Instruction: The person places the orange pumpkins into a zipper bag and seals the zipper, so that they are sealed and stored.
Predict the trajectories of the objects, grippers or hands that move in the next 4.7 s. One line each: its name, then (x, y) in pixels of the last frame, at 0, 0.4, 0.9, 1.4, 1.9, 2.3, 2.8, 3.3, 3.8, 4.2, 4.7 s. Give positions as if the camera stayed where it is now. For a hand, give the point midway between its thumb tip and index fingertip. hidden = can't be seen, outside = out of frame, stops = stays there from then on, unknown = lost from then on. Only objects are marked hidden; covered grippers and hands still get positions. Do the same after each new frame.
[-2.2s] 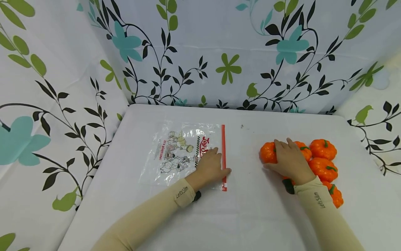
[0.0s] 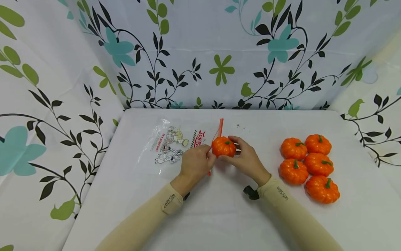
small orange pumpkin: (223, 148) (221, 152) (214, 153) (204, 150) stops
left hand: (206, 154) (207, 153) (209, 151) (212, 151) stops
right hand: (220, 146) (216, 151) (210, 154) (208, 154) (215, 153) (213, 156) (243, 144) (283, 141) (289, 154) (290, 163) (289, 167)

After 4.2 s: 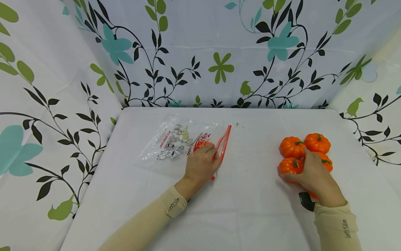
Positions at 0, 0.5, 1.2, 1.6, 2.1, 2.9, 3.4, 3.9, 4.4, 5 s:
small orange pumpkin: (291, 169) (291, 168) (290, 169) (286, 168) (274, 161) (240, 150) (229, 149) (226, 148) (218, 147) (210, 143)
right hand: (289, 162) (289, 166) (290, 172) (284, 169) (272, 162) (238, 150) (226, 149) (223, 148) (218, 147) (218, 144)

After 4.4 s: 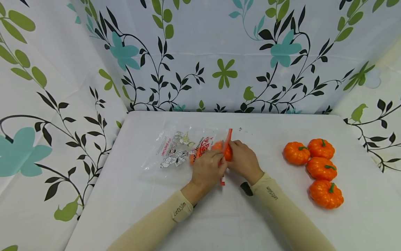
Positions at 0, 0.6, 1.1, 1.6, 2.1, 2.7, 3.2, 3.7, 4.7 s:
small orange pumpkin: (222, 151) (214, 147) (212, 147) (211, 146) (205, 143) stops
right hand: (221, 151) (221, 147) (223, 153) (220, 154) (215, 151) (236, 155) (287, 159) (326, 170) (326, 188)

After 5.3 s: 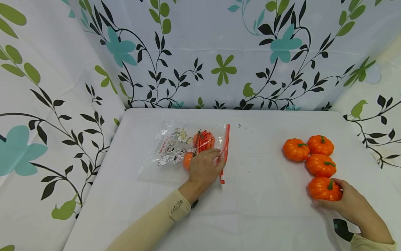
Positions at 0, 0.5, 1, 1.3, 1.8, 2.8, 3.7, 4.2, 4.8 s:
small orange pumpkin: (325, 190) (309, 181) (280, 167) (263, 160) (240, 155) (220, 157) (213, 159) (213, 160) hidden
right hand: (322, 190) (305, 181) (276, 167) (259, 159) (235, 155) (217, 158) (218, 156) (220, 160) (216, 165)

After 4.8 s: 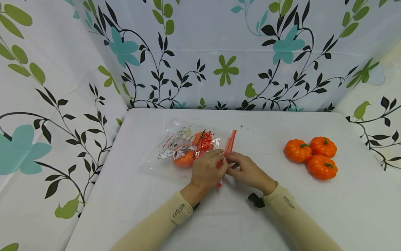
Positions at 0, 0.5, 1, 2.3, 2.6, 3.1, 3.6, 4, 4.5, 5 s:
small orange pumpkin: (322, 167) (322, 167) (322, 167) (322, 167) (322, 167) (321, 166) (322, 168) (322, 169) (302, 175) (275, 167)
right hand: (218, 165) (238, 159) (273, 144) (322, 161) (322, 166) (320, 167) (321, 169) (321, 169) (300, 174) (273, 166)

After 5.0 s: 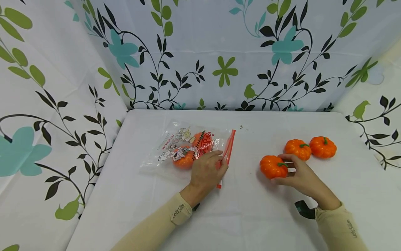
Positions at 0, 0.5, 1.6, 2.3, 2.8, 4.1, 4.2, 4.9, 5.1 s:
small orange pumpkin: (274, 167) (252, 160) (233, 153) (226, 149) (221, 146) (213, 145) stops
right hand: (272, 166) (251, 161) (229, 152) (225, 147) (224, 147) (223, 151) (222, 150) (245, 148) (260, 145)

